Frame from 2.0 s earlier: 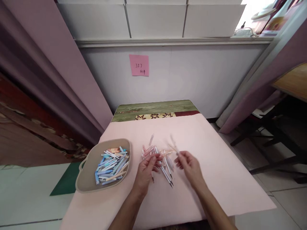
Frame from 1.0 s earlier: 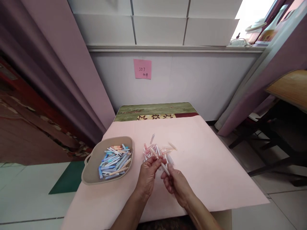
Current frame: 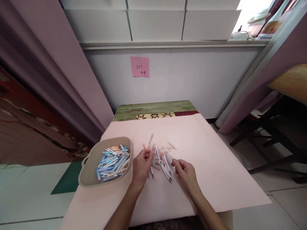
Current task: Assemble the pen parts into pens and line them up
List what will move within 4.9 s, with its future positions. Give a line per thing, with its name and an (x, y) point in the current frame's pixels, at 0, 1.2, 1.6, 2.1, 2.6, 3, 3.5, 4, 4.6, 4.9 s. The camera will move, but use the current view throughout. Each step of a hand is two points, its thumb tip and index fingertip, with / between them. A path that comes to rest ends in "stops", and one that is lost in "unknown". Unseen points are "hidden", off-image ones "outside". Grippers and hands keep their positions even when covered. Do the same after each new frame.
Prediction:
pile of pen parts: (159, 158) (152, 155) (140, 155) (141, 163) (141, 169) (144, 171) (148, 171) (142, 169) (143, 177) (143, 177)
left hand: (155, 153)/(152, 153) (175, 184)/(175, 166) (149, 177)/(156, 172) (152, 190)/(151, 169) (144, 175)/(141, 163) (143, 173)/(142, 162) (139, 175)/(141, 164) (149, 197)/(145, 177) (134, 194)/(135, 182) (143, 199)/(142, 186)
right hand: (174, 160)/(172, 168) (169, 147)/(168, 142) (153, 157)/(150, 152) (145, 141)/(144, 138) (155, 155)/(154, 146) (151, 184)/(152, 162) (158, 173)/(160, 159) (156, 184)/(162, 164) (163, 188)/(161, 170) (164, 181)/(164, 168)

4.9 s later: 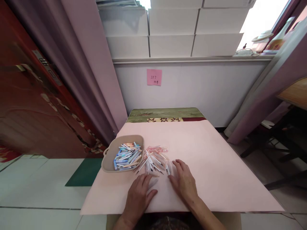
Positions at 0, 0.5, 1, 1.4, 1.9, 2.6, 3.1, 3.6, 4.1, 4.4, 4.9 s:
pale blue pen front section: (153, 183) (153, 183) (153, 183) (153, 183) (153, 183) (153, 183) (153, 183) (153, 183) (153, 183) (153, 183) (156, 165)
left hand: (154, 186)/(153, 174) (152, 173)/(156, 172) (154, 171)/(155, 172) (154, 125)/(165, 143) (159, 116)/(167, 137) (159, 118)/(166, 139) (159, 120)/(166, 140) (160, 139)/(163, 152) (152, 169)/(154, 166) (153, 171)/(156, 167) (155, 173)/(155, 172)
right hand: (173, 174)/(173, 162) (170, 170)/(167, 166) (171, 156)/(171, 162) (174, 121)/(170, 139) (175, 113)/(172, 133) (173, 116)/(171, 136) (173, 118)/(172, 136) (169, 136)/(170, 145) (175, 164)/(174, 165) (170, 173)/(168, 173) (164, 172)/(168, 172)

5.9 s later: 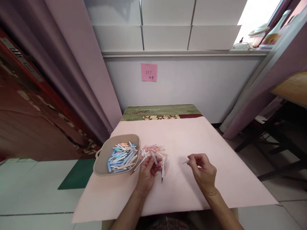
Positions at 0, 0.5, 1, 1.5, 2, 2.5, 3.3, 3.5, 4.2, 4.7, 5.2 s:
pale blue pen front section: (154, 158) (153, 162) (153, 162) (151, 162) (153, 164) (155, 165) stops
white pen refill: (186, 162) (178, 159) (174, 155) (175, 164) (172, 166) (169, 168) (161, 171) (163, 175) (161, 173) (163, 178) (161, 178)
left hand: (154, 158)/(156, 157) (153, 163)/(155, 160) (150, 163)/(151, 160) (151, 164)/(151, 161) (153, 166)/(152, 162) (155, 167)/(155, 163) (154, 164)/(157, 164) (156, 166)/(158, 166) (155, 165)/(157, 164) (158, 171)/(160, 168) (158, 170)/(160, 167)
right hand: (191, 158)/(191, 159) (180, 163)/(179, 161) (181, 161)/(179, 159) (178, 164)/(177, 169) (176, 167)/(175, 171) (173, 170)/(171, 171) (173, 157)/(170, 160) (167, 153)/(166, 155) (160, 148)/(161, 150) (168, 156)/(167, 156) (158, 155)/(160, 156)

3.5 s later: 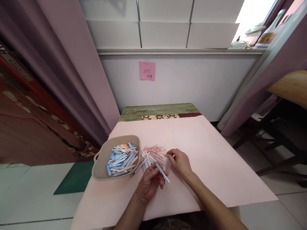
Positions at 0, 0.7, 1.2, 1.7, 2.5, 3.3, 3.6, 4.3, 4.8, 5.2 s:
pale blue pen front section: (159, 168) (157, 166) (158, 169) (157, 168) (155, 166) stops
white pen refill: (166, 178) (164, 175) (167, 180) (164, 181) (162, 177) (164, 169) stops
translucent pen barrel: hidden hidden hidden hidden (167, 155) (176, 177) (177, 177) (170, 174) stops
left hand: (159, 168)/(161, 168) (157, 167)/(160, 165) (162, 173)/(163, 170) (161, 172)/(162, 169) (158, 169)/(160, 165) (158, 166)/(158, 161) (157, 166)/(157, 161) (157, 166)/(158, 162) (158, 167)/(159, 164) (158, 167)/(159, 165)
right hand: (169, 154)/(168, 156) (161, 149)/(162, 151) (170, 157)/(169, 157) (160, 156)/(161, 158) (168, 155)/(166, 154) (181, 181)/(179, 181) (182, 181)/(180, 180) (173, 176)/(171, 175) stops

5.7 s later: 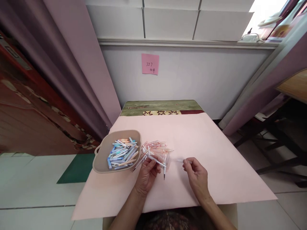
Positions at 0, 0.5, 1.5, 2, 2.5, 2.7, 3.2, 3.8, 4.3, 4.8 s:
pale blue pen front section: (153, 158) (154, 160) (164, 171) (163, 168) (165, 170) (164, 169) (164, 179) (163, 174) (164, 172) (153, 150)
white pen refill: (161, 164) (161, 171) (177, 196) (171, 180) (171, 186) (170, 184) (172, 199) (171, 192) (171, 188) (163, 151)
translucent pen barrel: (178, 160) (170, 155) hidden hidden hidden hidden hidden hidden hidden hidden
translucent pale lilac pen barrel: hidden hidden hidden hidden hidden hidden hidden (154, 143) (154, 143) (180, 151)
left hand: (156, 161)/(157, 158) (157, 162)/(159, 159) (169, 178)/(171, 175) (166, 172)/(168, 170) (168, 176)/(170, 176) (166, 174)/(169, 174) (167, 189)/(170, 187) (167, 182)/(170, 180) (167, 179)/(169, 177) (157, 151)/(157, 150)
right hand: (184, 163)/(184, 163) (175, 157)/(172, 156) (177, 155)/(176, 153) (176, 180)/(177, 182) (159, 144)/(158, 140) (163, 144)/(162, 144) (146, 156)/(144, 153) (159, 142)/(157, 141) (157, 143)/(156, 143) (180, 152)/(179, 150)

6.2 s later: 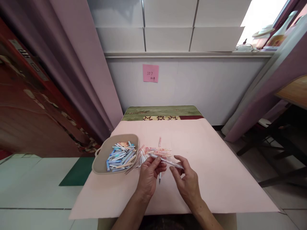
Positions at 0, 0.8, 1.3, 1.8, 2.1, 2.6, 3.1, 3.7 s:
translucent pale lilac pen barrel: (175, 164) (169, 165) (167, 165) (167, 165) (166, 165) (166, 166) (169, 168) (165, 167)
right hand: (174, 167)/(175, 160) (176, 167)/(174, 173) (173, 169)/(174, 174) (171, 170)/(172, 169) (172, 170)/(172, 173) (171, 171)/(172, 169) (169, 172)/(172, 169) (171, 171)/(171, 176)

